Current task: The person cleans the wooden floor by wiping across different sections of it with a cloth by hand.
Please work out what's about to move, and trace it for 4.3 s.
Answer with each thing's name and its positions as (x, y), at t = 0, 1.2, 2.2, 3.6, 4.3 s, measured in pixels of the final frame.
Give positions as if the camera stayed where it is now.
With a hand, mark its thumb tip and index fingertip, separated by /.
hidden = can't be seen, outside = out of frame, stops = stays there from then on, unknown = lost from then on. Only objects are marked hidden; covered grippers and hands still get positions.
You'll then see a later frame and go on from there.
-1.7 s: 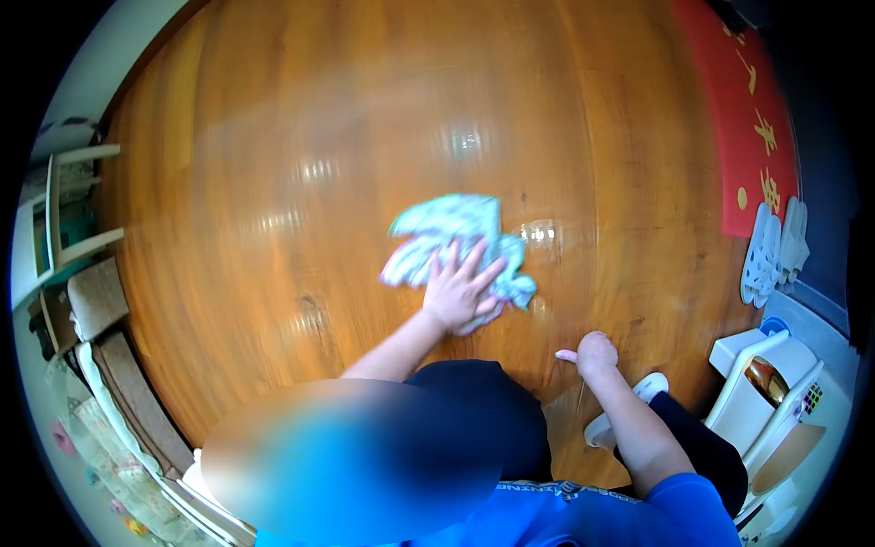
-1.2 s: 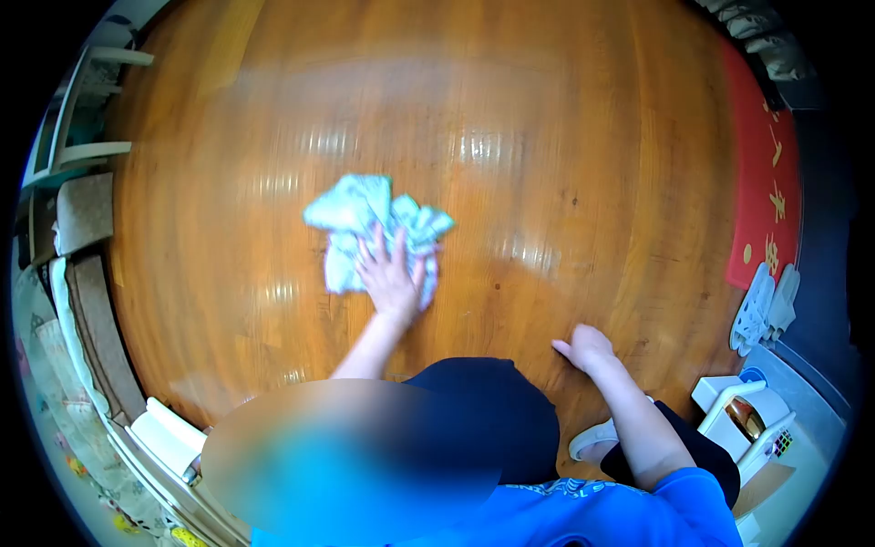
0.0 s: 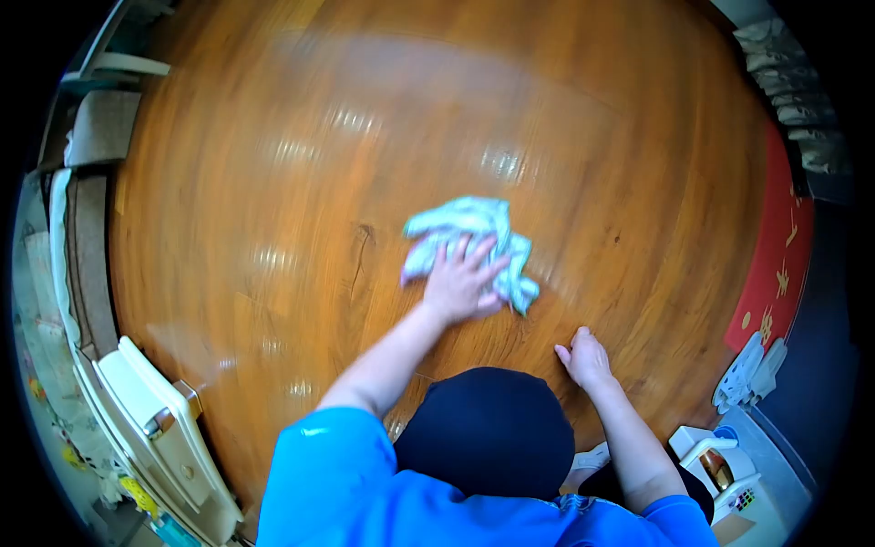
pale cleaning cloth with green trim: (470, 250) (466, 163) (567, 243) (698, 316) (669, 348)
left hand: (497, 296)/(508, 257) (512, 212)/(509, 173) (579, 296)/(596, 265) (595, 305)/(637, 270) (599, 304)/(642, 269)
right hand: (557, 352)/(577, 343) (538, 323)/(554, 303) (594, 327)/(611, 306) (687, 330)/(710, 317) (654, 342)/(684, 343)

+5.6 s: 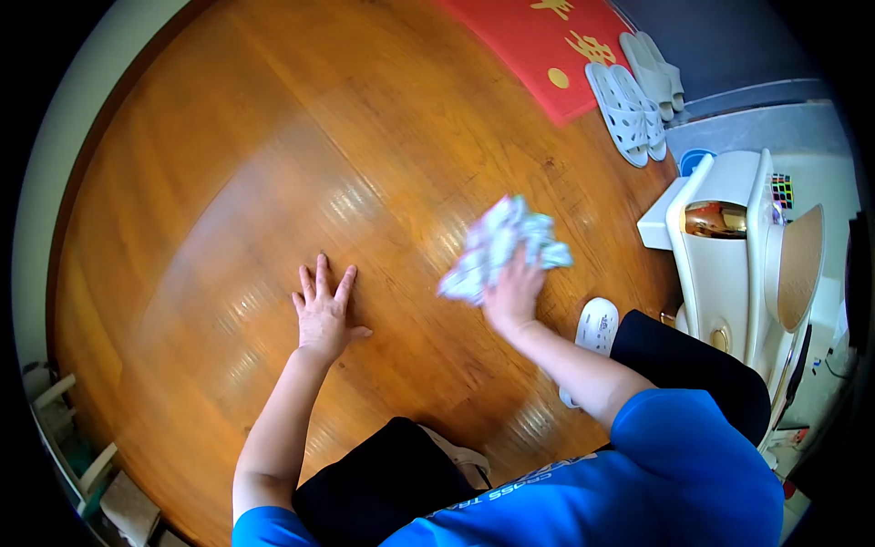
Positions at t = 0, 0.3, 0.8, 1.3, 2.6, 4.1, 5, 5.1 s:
pale cleaning cloth with green trim: (502, 250) (383, 256) (397, 264) (394, 244) (446, 40) (341, 14) (389, 142) (409, 169)
left hand: (363, 334)/(350, 268) (347, 334)/(328, 271) (310, 321)/(267, 256) (311, 324)/(267, 255) (70, 331)/(54, 300) (224, 126)/(235, 130) (168, 145)/(188, 145) (168, 150)/(189, 150)
right hand: (483, 278)/(508, 242) (389, 273)/(378, 232) (406, 300)/(399, 254) (406, 244)/(392, 225) (447, 66)/(435, 41) (355, 36)/(336, 21) (435, 168)/(381, 162) (451, 177)/(410, 185)

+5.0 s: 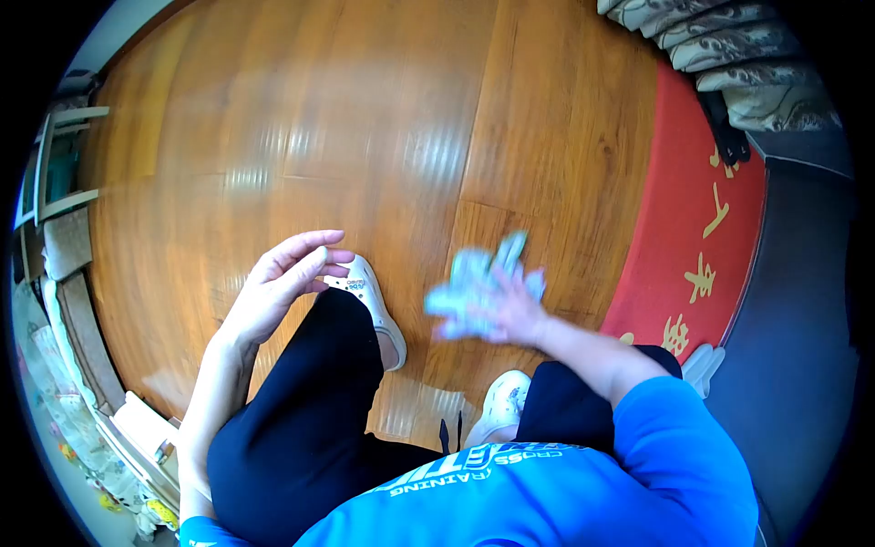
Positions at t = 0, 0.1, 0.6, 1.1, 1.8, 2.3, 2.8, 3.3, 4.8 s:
pale cleaning cloth with green trim: (483, 289) (474, 316) (439, 242) (424, 100) (381, 192) (504, 211) (537, 279) (532, 246) (315, 117)
left hand: (321, 252)/(339, 236) (318, 253)/(337, 237) (281, 273)/(301, 257) (268, 289)/(291, 277) (276, 273)/(300, 265) (291, 264)/(310, 258) (334, 207)/(348, 206) (457, 116)/(456, 122) (348, 121)/(339, 96)
right hand: (487, 332)/(462, 306) (488, 347)/(461, 333) (444, 281)/(419, 253) (411, 142)/(409, 107) (381, 230)/(366, 196) (519, 244)/(493, 213) (555, 308)/(532, 287) (504, 280)/(520, 242) (523, 240)/(547, 204)

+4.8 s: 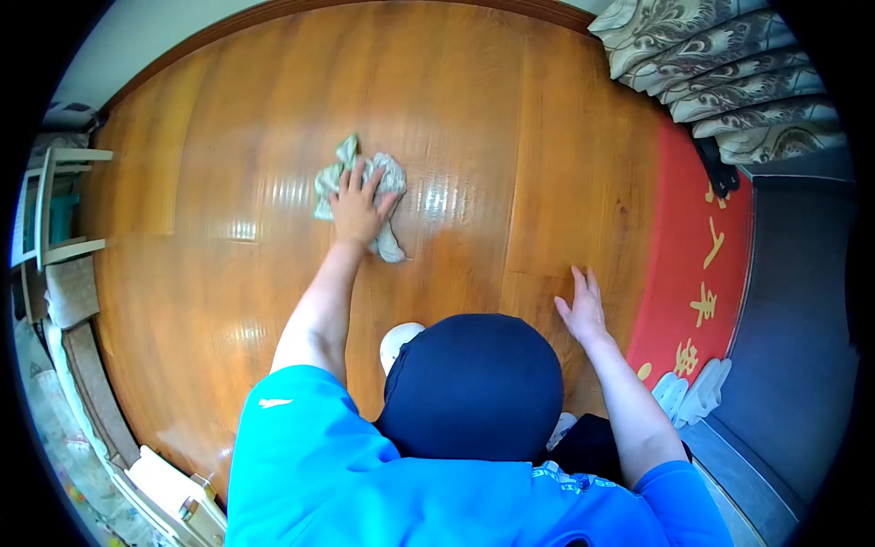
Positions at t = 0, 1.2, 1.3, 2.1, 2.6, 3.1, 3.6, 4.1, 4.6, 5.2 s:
pale cleaning cloth with green trim: (360, 191) (408, 247) (335, 234) (246, 242) (341, 334) (272, 179) (373, 146) (372, 148) (371, 146) (536, 167)
left hand: (394, 196)/(382, 169) (439, 279)/(442, 249) (373, 252)/(363, 225) (275, 241)/(258, 224) (382, 347)/(373, 323) (305, 174)/(289, 156) (405, 164)/(404, 138) (404, 175)/(401, 148) (405, 170)/(402, 144) (372, 117)/(364, 100)
right hand: (559, 300)/(577, 266) (537, 336)/(539, 279) (537, 335)/(538, 278) (553, 331)/(544, 280) (560, 329)/(547, 282) (494, 298)/(498, 233) (497, 303)/(495, 239) (498, 302)/(496, 239) (454, 236)/(458, 194) (534, 199)/(543, 168)

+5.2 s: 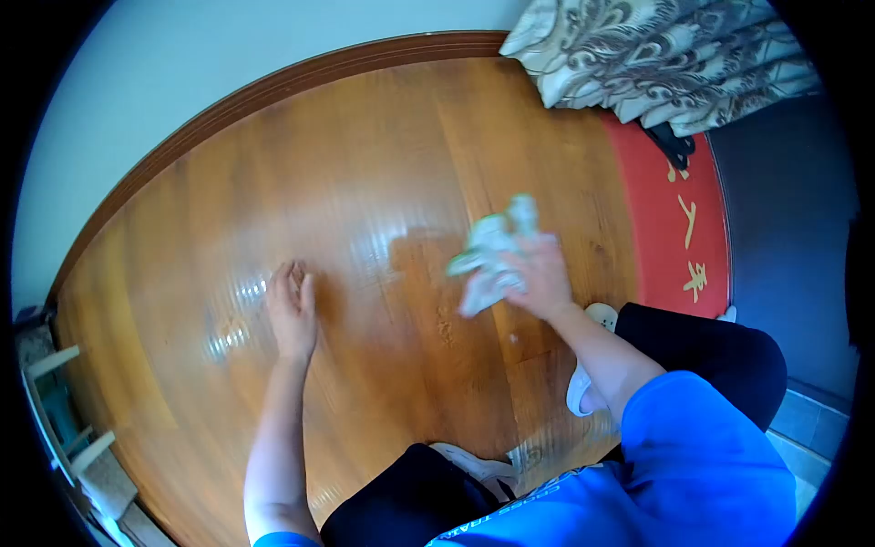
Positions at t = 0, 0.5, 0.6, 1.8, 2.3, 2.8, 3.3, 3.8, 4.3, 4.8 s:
pale cleaning cloth with green trim: (498, 253) (597, 170) (586, 141) (465, 84) (537, 118) (396, 127) (381, 141) (593, 196) (463, 153) (372, 286)
left hand: (309, 281)/(291, 262) (394, 245)/(372, 216) (394, 246)/(372, 216) (400, 245)/(374, 218) (377, 247)/(356, 222) (387, 250)/(363, 224) (396, 251)/(372, 225) (391, 247)/(366, 220) (383, 243)/(364, 216) (344, 284)/(329, 252)
right hand: (507, 287)/(505, 253) (578, 182)/(604, 169) (570, 153)/(594, 139) (444, 101)/(467, 72) (535, 138)/(547, 112) (408, 158)/(407, 116) (372, 180)/(369, 141) (568, 208)/(597, 191) (467, 190)/(471, 152) (393, 325)/(362, 297)

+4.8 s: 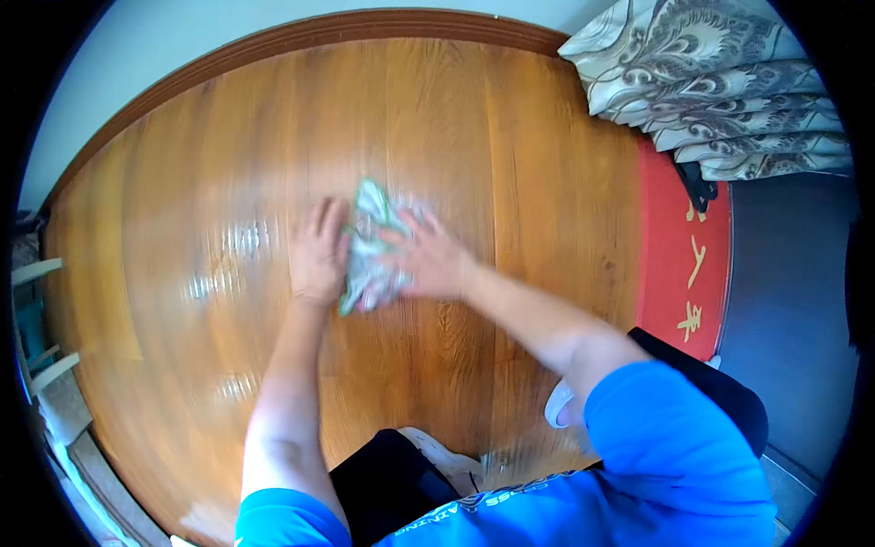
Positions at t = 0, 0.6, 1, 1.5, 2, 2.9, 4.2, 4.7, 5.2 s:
pale cleaning cloth with green trim: (380, 246) (547, 123) (308, 106) (443, 66) (416, 243) (502, 150) (392, 352) (373, 357) (314, 234)
left hand: (351, 239)/(343, 202) (289, 312)/(246, 288) (289, 313)/(246, 289) (293, 316)/(250, 290) (292, 314)/(249, 288) (286, 312)/(246, 284) (261, 337)/(237, 311) (295, 439)/(267, 446) (227, 364)/(200, 365)
right hand: (391, 292)/(367, 255) (521, 127)/(551, 113) (299, 151)/(298, 106) (423, 84)/(446, 59) (435, 267)/(416, 244) (481, 193)/(495, 154) (429, 374)/(405, 351) (402, 395)/(373, 373) (334, 279)/(310, 245)

